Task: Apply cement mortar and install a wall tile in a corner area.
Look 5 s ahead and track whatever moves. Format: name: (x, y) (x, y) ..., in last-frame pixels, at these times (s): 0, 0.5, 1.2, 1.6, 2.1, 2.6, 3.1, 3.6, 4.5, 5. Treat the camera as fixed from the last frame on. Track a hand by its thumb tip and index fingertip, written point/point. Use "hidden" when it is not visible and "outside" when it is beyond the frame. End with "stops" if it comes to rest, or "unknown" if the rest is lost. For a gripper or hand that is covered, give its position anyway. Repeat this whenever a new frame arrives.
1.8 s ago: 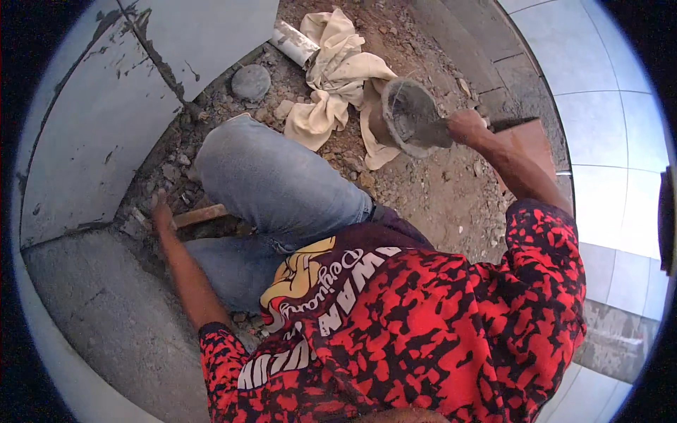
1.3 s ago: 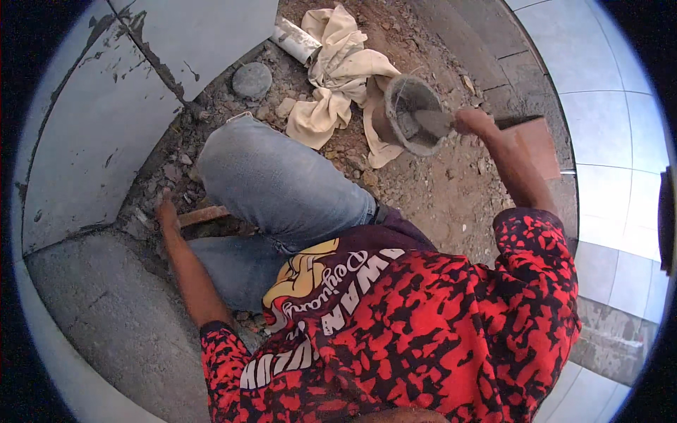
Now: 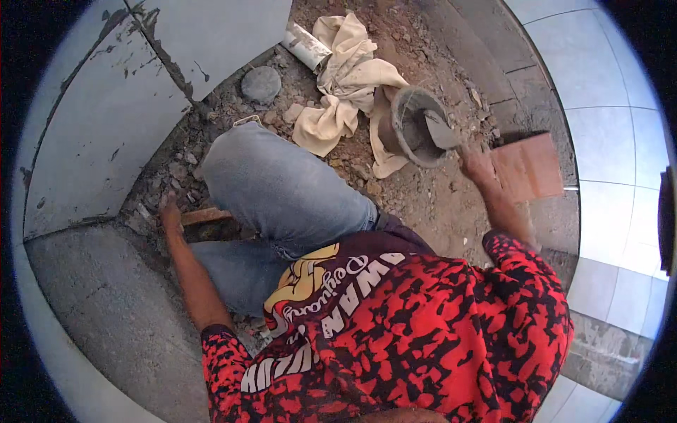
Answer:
wooden-handled mortar trowel: (447, 137) (432, 133) (115, 177) (73, 215) (77, 222) (80, 204) (259, 74) (448, 128) (425, 108) (437, 130)
thin metal rod tool: hidden hidden hidden (162, 244) (164, 257) (159, 255) hidden hidden hidden hidden
left hand: (170, 192)/(172, 190) (184, 194)/(184, 188) (162, 216)/(167, 218) (166, 250)/(172, 252) (166, 264)/(173, 264) (165, 262)/(171, 260) (162, 238)/(164, 237) (173, 202)/(167, 205) (176, 193)/(167, 200) (177, 191)/(170, 196)
right hand: (462, 160)/(464, 149) (447, 171)/(452, 155) (152, 154)/(133, 143) (102, 202)/(91, 188) (104, 212)/(95, 196) (107, 166)/(93, 162) (313, 77)/(307, 57) (479, 136)/(478, 126) (447, 110)/(447, 107) (458, 154)/(462, 145)

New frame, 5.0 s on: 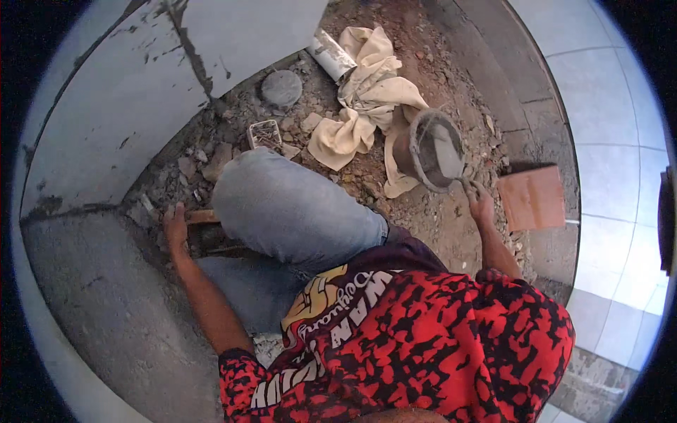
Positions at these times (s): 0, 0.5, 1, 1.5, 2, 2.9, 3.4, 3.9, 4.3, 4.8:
wooden-handled mortar trowel: (452, 165) (391, 92) (116, 183) (74, 194) (73, 178) (73, 184) (76, 199) (80, 199) (90, 205) (80, 212)
thin metal rod tool: hidden hidden hidden (170, 258) (165, 255) (155, 253) (172, 255) (168, 238) stops
left hand: (180, 201)/(172, 204) (185, 199)/(179, 198) (175, 247)/(180, 247) (173, 269)/(179, 271) (171, 266)/(177, 266) (166, 258)/(170, 257) (174, 265)/(179, 265) (171, 254)/(174, 253) stops
right hand: (470, 191)/(475, 182) (427, 122)/(428, 102) (152, 168)/(141, 151) (106, 183)/(102, 175) (103, 152)/(102, 140) (106, 152)/(90, 140) (106, 189)/(99, 178) (111, 190)/(105, 178) (128, 195)/(118, 181) (115, 215)/(106, 197)

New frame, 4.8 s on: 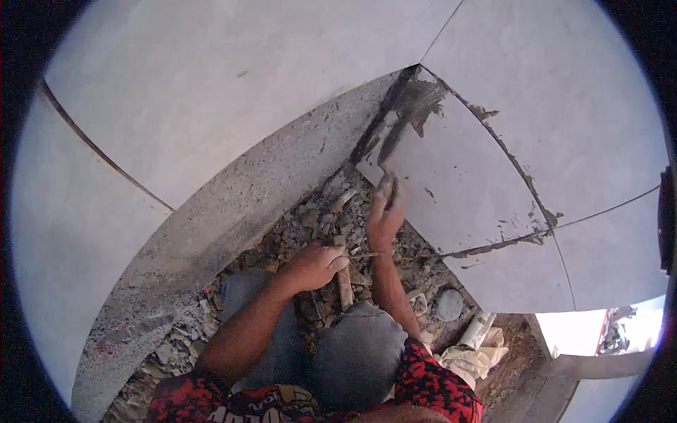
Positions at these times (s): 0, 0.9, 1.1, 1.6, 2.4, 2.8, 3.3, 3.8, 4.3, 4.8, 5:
wooden-handled mortar trowel: (388, 147) (477, 378) outside outside outside outside outside outside (473, 375) (383, 154) (384, 133)
thin metal rod tool: (361, 256) hidden hidden hidden hidden hidden hidden hidden hidden (339, 219) (322, 219)
left hand: (349, 263)/(340, 256) (355, 229)/(348, 221) (359, 234)/(348, 218) (359, 225)/(348, 213) (365, 225)/(362, 211) (353, 225)/(348, 215) (353, 223)/(346, 210) (356, 228)/(348, 215) (355, 234)/(350, 225) (330, 235)/(326, 231) (313, 234)/(310, 236)
right hand: (382, 192)/(396, 181) (467, 410)/(479, 403) outside outside outside outside outside outside (439, 382)/(456, 380) (356, 197)/(375, 185) (349, 168)/(356, 158)

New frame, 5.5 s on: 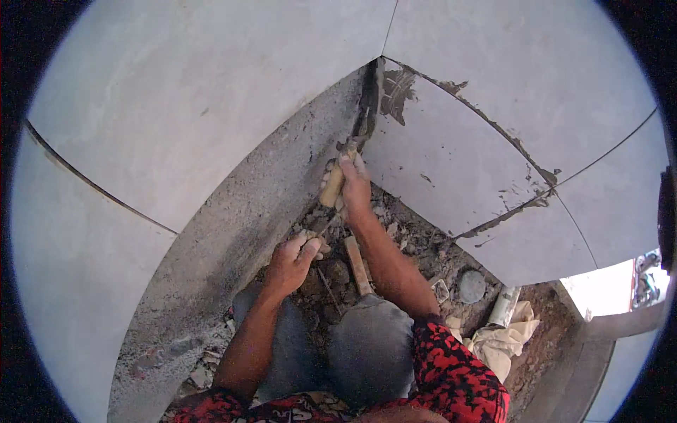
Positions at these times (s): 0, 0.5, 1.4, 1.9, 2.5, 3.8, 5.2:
wooden-handled mortar trowel: (363, 125) (362, 129) (425, 148) (361, 143) (462, 256) outside (371, 169)
thin metal rod tool: (325, 228) (322, 230) (329, 229) (327, 230) hidden hidden (304, 241)
left hand: (318, 241)/(321, 242) (311, 246)/(316, 248) (320, 243)/(322, 242) (315, 245)/(320, 249) (320, 233)/(323, 241) (356, 222)/(344, 212) (289, 263)/(294, 265)
right hand: (342, 159)/(341, 152) (340, 163)/(336, 160) (413, 190)/(424, 177) (343, 172)/(349, 166) (443, 294)/(452, 283) outside (369, 207)/(372, 194)

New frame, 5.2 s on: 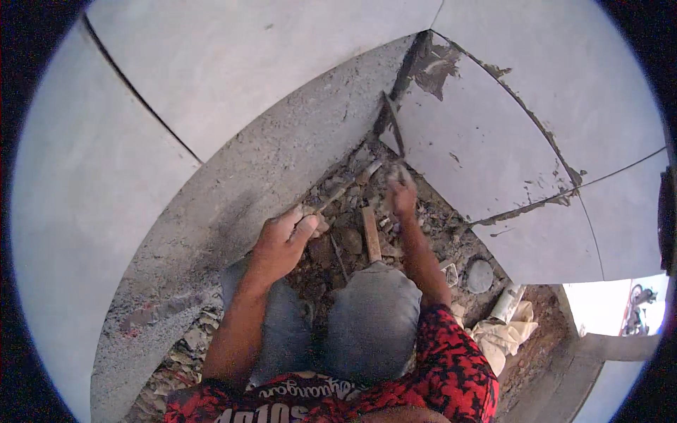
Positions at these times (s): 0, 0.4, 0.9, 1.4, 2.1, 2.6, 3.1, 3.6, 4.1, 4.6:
wooden-handled mortar trowel: (399, 142) (436, 128) (415, 141) (400, 127) (411, 146) (409, 97) (442, 45) (419, 159) (419, 131) (449, 100)
thin metal rod tool: (331, 199) (346, 194) (342, 195) (345, 195) (351, 190) (352, 189) (353, 189) stops
left hand: (313, 220)/(317, 223) (330, 209)/(332, 216) (327, 210)/(333, 217) (327, 209)/(327, 213) (331, 202)/(325, 203) (338, 204)/(333, 193) (335, 203)/(331, 203) (340, 203)/(337, 208) (341, 202)/(343, 207) (341, 200)/(340, 204)
right hand: (392, 178)/(396, 167) (446, 168)/(444, 160) (423, 180)/(432, 164) (386, 160)/(392, 151) (450, 173)/(447, 154) (425, 116)/(426, 115) (495, 63)/(480, 48) (435, 197)/(438, 182) (438, 173)/(445, 157) (456, 144)/(467, 133)

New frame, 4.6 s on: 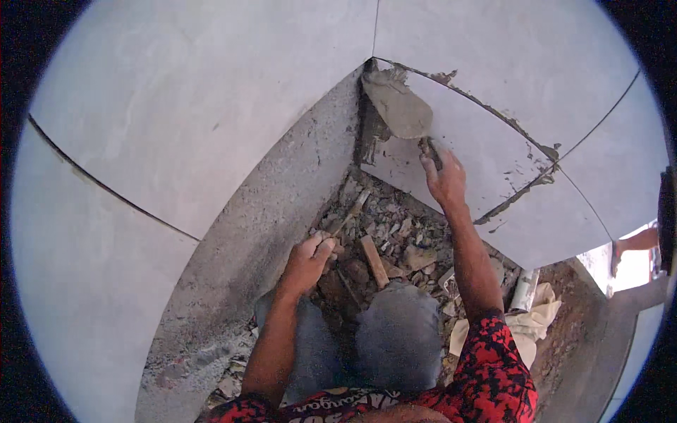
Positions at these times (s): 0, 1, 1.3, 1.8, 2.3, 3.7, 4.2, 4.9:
wooden-handled mortar trowel: (409, 118) (381, 118) (371, 103) (342, 137) (345, 134) (402, 288) (511, 422) (486, 415)
left hand: (330, 240)/(332, 243) (337, 237)/(337, 242) (333, 238)/(334, 241) (329, 240)/(330, 245) (326, 250)/(319, 250) (316, 337)/(322, 343) (341, 370)/(336, 372) outside
right hand: (426, 159)/(435, 144) (400, 173)/(405, 151) (379, 146)/(387, 126) (356, 205)/(363, 169) (349, 196)/(354, 162) (396, 302)/(418, 262) outside outside

